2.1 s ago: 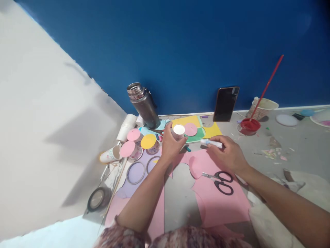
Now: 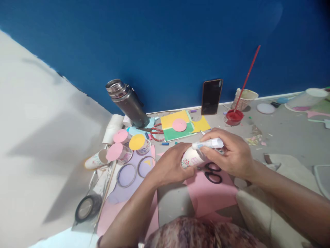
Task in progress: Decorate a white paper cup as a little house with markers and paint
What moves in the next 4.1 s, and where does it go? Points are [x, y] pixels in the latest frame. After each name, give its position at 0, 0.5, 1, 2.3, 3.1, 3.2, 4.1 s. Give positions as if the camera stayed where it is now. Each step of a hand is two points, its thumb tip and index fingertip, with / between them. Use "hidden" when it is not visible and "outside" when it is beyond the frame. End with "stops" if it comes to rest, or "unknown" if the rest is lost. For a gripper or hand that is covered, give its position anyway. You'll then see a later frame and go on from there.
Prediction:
printed paper cup: [192, 158] [186, 158] [195, 165] [188, 157] [189, 161] [189, 161] [194, 175]
glue tube: [209, 144] [214, 157] [214, 140] [216, 152] [218, 157] [222, 160] [214, 148]
left hand: [195, 166]/[199, 153] [191, 168]/[193, 159] [195, 176]/[203, 156] [195, 170]/[194, 148] [194, 174]/[195, 152] [193, 173]/[194, 152] [199, 194]/[203, 167]
right hand: [204, 145]/[203, 146] [209, 158]/[205, 162] [207, 140]/[210, 142] [208, 154]/[209, 154] [209, 159]/[209, 161] [212, 161]/[212, 164] [206, 154]/[204, 151]

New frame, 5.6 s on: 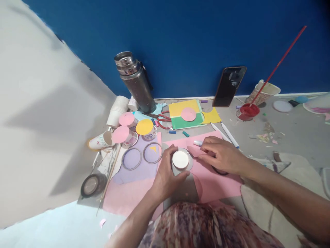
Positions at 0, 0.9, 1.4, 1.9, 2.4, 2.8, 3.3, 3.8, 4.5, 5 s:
printed paper cup: [181, 161] [182, 173] hidden hidden hidden hidden hidden hidden hidden [180, 166]
pink paper circle: [194, 150] [182, 161] [181, 161] [181, 160] [181, 160] [181, 159] [181, 157] [182, 157] [182, 155] [179, 155]
left hand: [185, 172]/[177, 149] [175, 161]/[170, 172] [175, 160]/[171, 171] [179, 165]/[172, 171] [180, 165]/[173, 170] [177, 164]/[170, 171] [183, 169]/[174, 146] [183, 169]/[174, 146] [190, 168]/[182, 145] [185, 166]/[168, 139]
right hand: [198, 154]/[208, 158] [185, 158]/[185, 153] [187, 159]/[186, 151] [187, 163]/[184, 151] [188, 163]/[185, 152] [188, 162]/[187, 150] [186, 164]/[180, 148] [190, 158]/[182, 143] [195, 150]/[191, 144] [198, 148]/[193, 144]

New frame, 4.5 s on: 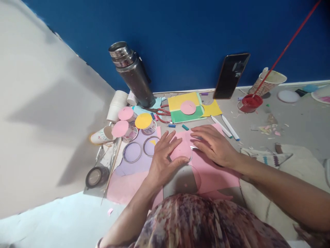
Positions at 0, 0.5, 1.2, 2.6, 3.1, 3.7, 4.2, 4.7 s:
printed paper cup: hidden [178, 159] [186, 147] [195, 147] [121, 156] [89, 143] [113, 117] [120, 117]
pink paper circle: [180, 148] [177, 148] [173, 138] [181, 131] [110, 146] [73, 137] [106, 104] [114, 106]
left hand: [188, 160]/[180, 138] [183, 158]/[166, 132] [158, 135]/[169, 130] [192, 150]/[192, 138] [122, 157]/[114, 147] [93, 141]/[87, 136] [118, 114]/[108, 109] [123, 115]/[116, 111]
right hand: [193, 143]/[189, 137] [196, 141]/[192, 137] [199, 142]/[202, 152] [199, 145]/[203, 155] [194, 151]/[191, 152] [192, 156]/[190, 157] stops

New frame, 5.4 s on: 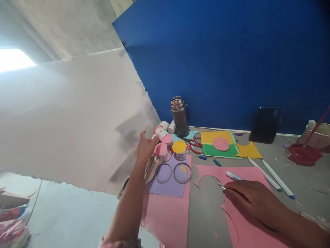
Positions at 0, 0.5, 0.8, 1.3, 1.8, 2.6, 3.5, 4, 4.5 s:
printed paper cup: [161, 133] [162, 128] [167, 136] [175, 147] [176, 146] [177, 145] stops
pink paper circle: [157, 130] [156, 126] [161, 130] [174, 138] [174, 137] [176, 136] stops
left hand: [157, 135]/[145, 131] [162, 127]/[144, 121] [168, 136]/[147, 124] [180, 146]/[164, 130] [179, 144]/[165, 128] [181, 145]/[168, 127] [155, 129]/[153, 129] unknown

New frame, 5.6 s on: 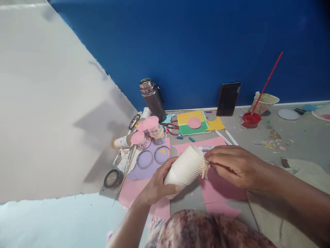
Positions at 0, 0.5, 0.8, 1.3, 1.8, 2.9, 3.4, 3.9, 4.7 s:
stack of white paper cups: [185, 172] [186, 188] [184, 186] [185, 160] [117, 123] [138, 112] stops
plain white paper cup: hidden [197, 165] [197, 155] [216, 182] [214, 171] [216, 156] [217, 162] [218, 164] [213, 163]
crumpled beige tape scrap: [205, 169] [204, 187] [199, 179] [199, 169] [199, 159] [206, 139] [199, 140] [209, 144] [200, 138]
left hand: [182, 189]/[182, 159] [192, 178]/[199, 164] [193, 168]/[197, 162] [194, 163]/[184, 147] [110, 104]/[108, 102] [211, 137]/[206, 142] [199, 134]/[195, 140] [209, 147]/[205, 146] [202, 141]/[198, 144]
right hand: [214, 163]/[206, 170] [210, 172]/[213, 180] [209, 159]/[212, 164] [203, 162]/[200, 162] [209, 150]/[209, 158] [214, 134]/[213, 135] [210, 140]/[208, 139] [212, 142]/[211, 149] [210, 145]/[208, 145]

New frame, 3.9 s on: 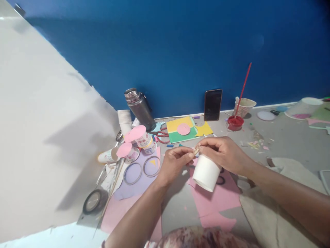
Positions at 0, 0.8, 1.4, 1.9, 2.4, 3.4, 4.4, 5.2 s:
plain white paper cup: [207, 172] [202, 171] [201, 173] [200, 171] [194, 149] [177, 153] hidden [174, 152]
crumpled beige tape scrap: [196, 151] [188, 145] [192, 151] [181, 149] hidden hidden hidden hidden
black-handled scissors: [219, 178] [219, 178] [219, 178] [219, 178] [219, 178] [219, 178] [212, 182] [210, 171]
left hand: [197, 154]/[194, 154] [189, 149]/[186, 151] [192, 151]/[189, 154] [183, 146]/[180, 151] [137, 223]/[144, 209] [184, 153]/[176, 147] unknown
right hand: [200, 149]/[199, 156] [198, 152]/[196, 152] [196, 156]/[194, 162] [199, 153]/[197, 156] [199, 137]/[199, 138] [199, 130]/[208, 134] [211, 169]/[214, 169] [218, 172]/[221, 176]

